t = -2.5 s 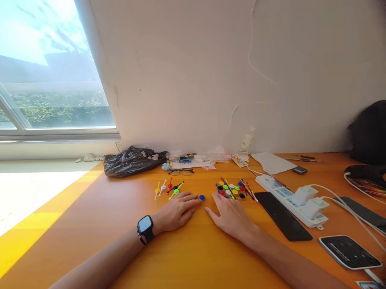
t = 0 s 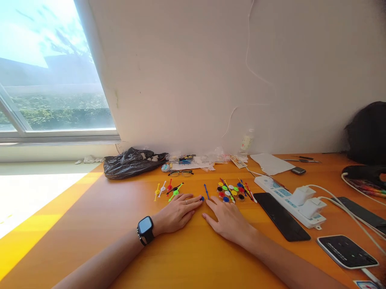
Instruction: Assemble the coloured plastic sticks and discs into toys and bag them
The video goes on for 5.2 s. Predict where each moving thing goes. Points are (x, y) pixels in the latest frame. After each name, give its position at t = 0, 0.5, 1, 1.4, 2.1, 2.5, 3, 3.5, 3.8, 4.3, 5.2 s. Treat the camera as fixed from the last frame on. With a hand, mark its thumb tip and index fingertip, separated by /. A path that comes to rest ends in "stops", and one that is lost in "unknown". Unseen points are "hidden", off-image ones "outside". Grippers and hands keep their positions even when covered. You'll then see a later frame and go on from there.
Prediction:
blue plastic disc: (202, 198) (201, 198) (202, 199) (202, 199) (203, 199) (203, 200) (202, 201) (203, 200) (203, 200) (193, 197) (173, 192)
blue plastic stick: (206, 192) (203, 193) (204, 197) (201, 197) (203, 199) (203, 199) (202, 199) (203, 199) (203, 199) (195, 197) (174, 194)
left hand: (194, 212)/(206, 204) (194, 211)/(205, 204) (192, 210)/(202, 195) (194, 213)/(207, 203) (193, 214)/(210, 210) (192, 214)/(209, 209) (193, 215)/(208, 209) (193, 215)/(209, 207) (194, 215)/(208, 208) (196, 212)/(195, 209) (173, 195)/(176, 172)
right hand: (206, 213)/(206, 203) (207, 211)/(207, 203) (207, 202)/(206, 202) (208, 202)/(208, 202) (209, 204)/(206, 202) (208, 206)/(206, 201) (207, 206)/(204, 202) (208, 206)/(205, 202) (207, 206)/(205, 202) (207, 204)/(206, 200) (204, 207)/(203, 202)

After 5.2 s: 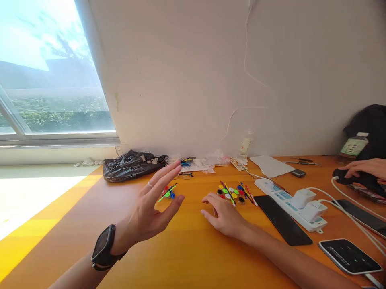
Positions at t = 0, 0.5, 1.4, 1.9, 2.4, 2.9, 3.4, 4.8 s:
clear plastic bag: (207, 162) (209, 162) (196, 191) (195, 228) (203, 232) (201, 242) (200, 260) (190, 260)
right hand: (204, 210)/(203, 205) (203, 182)/(201, 179) (204, 174)/(198, 169) (190, 215)/(188, 199) (206, 245)/(198, 216) (217, 260)/(205, 229) (227, 284)/(210, 263) (217, 274)/(201, 252)

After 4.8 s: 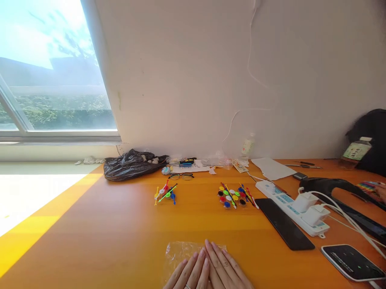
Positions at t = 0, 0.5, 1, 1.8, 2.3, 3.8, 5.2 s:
clear plastic bag: (190, 261) (203, 260) (203, 228) (197, 222) (200, 212) (201, 214) (205, 204)

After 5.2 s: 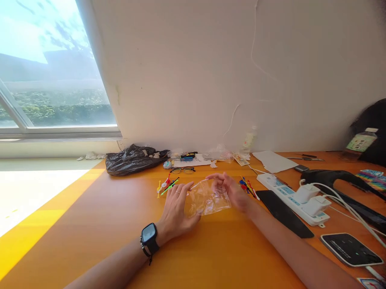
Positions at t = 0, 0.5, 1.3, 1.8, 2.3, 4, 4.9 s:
blue plastic disc: (176, 189) (176, 189) (176, 189) (176, 189) (176, 189) (180, 191) (204, 158)
blue plastic stick: (176, 189) (176, 189) (176, 189) (176, 189) (176, 189) (179, 188) (205, 157)
clear plastic bag: (207, 197) (212, 216) (205, 212) (196, 195) (197, 198) (204, 226) (199, 202)
green stick-and-disc toy: (169, 188) (169, 188) (174, 186) (197, 146) (200, 175) (198, 215) (194, 207)
left hand: (198, 212)/(195, 187) (206, 236)/(206, 200) (209, 242)/(206, 208) (206, 219)/(199, 191) (207, 219)/(200, 194) (207, 235)/(205, 205) (204, 219)/(200, 197)

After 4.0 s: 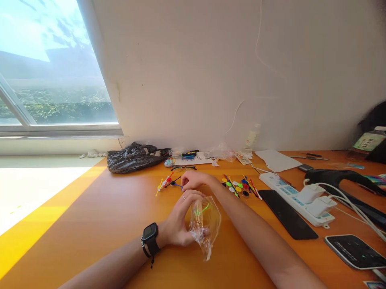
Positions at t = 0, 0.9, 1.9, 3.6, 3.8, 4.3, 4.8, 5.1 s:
blue plastic disc: (182, 189) (205, 156) (203, 195) (194, 214) (194, 214) (194, 215) stops
blue plastic stick: (180, 186) (206, 155) (204, 194) (194, 214) (194, 214) (195, 215) stops
clear plastic bag: (205, 225) (200, 200) (198, 204) (199, 206) (200, 206) (202, 205) (206, 214) (205, 212)
green stick-and-disc toy: (200, 214) (195, 206) (191, 205) (189, 201) (189, 201) (188, 202) (191, 206) (192, 207)
left hand: (208, 234)/(207, 203) (206, 217)/(201, 195) (206, 214)/(199, 193) (204, 214)/(199, 198) (204, 214)/(199, 199) (205, 214)/(199, 199) (207, 222)/(202, 205) (208, 221)/(201, 204)
right hand: (186, 192)/(186, 190) (206, 159)/(207, 153) (207, 192)/(203, 197) unknown

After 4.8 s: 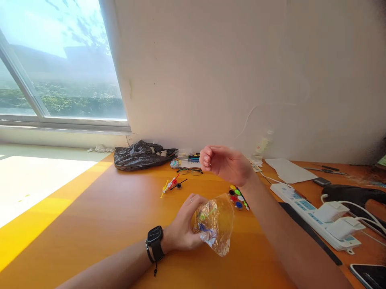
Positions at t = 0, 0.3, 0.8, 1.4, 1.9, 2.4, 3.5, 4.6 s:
blue plastic disc: (203, 228) (202, 226) (202, 228) (203, 230) (204, 230) (204, 231) (196, 209) (195, 207)
blue plastic stick: (204, 229) (204, 227) (204, 230) (205, 232) (206, 232) (206, 233) (197, 208) (196, 207)
clear plastic bag: (215, 225) (214, 222) (213, 225) (214, 226) (215, 227) (220, 237) (202, 195) (199, 195)
green stick-and-disc toy: (203, 217) (203, 217) (203, 218) (204, 220) (205, 220) (206, 219) (194, 204) (192, 201)
black stick-and-disc toy: (179, 185) (179, 185) (179, 185) (179, 185) (179, 185) (179, 184) (212, 180) (205, 190)
left hand: (217, 234)/(211, 213) (217, 233)/(210, 212) (217, 235)/(211, 214) (218, 236)/(213, 216) (218, 238)/(213, 217) (215, 237)/(217, 211) (206, 207)/(196, 195) (206, 204)/(197, 192)
right hand: (210, 148)/(212, 156) (222, 148)/(227, 157) (204, 161)/(205, 166) (197, 179)/(192, 178) (194, 184)/(193, 184) (186, 188)/(185, 188) (220, 177)/(221, 179) (214, 178)/(206, 177)

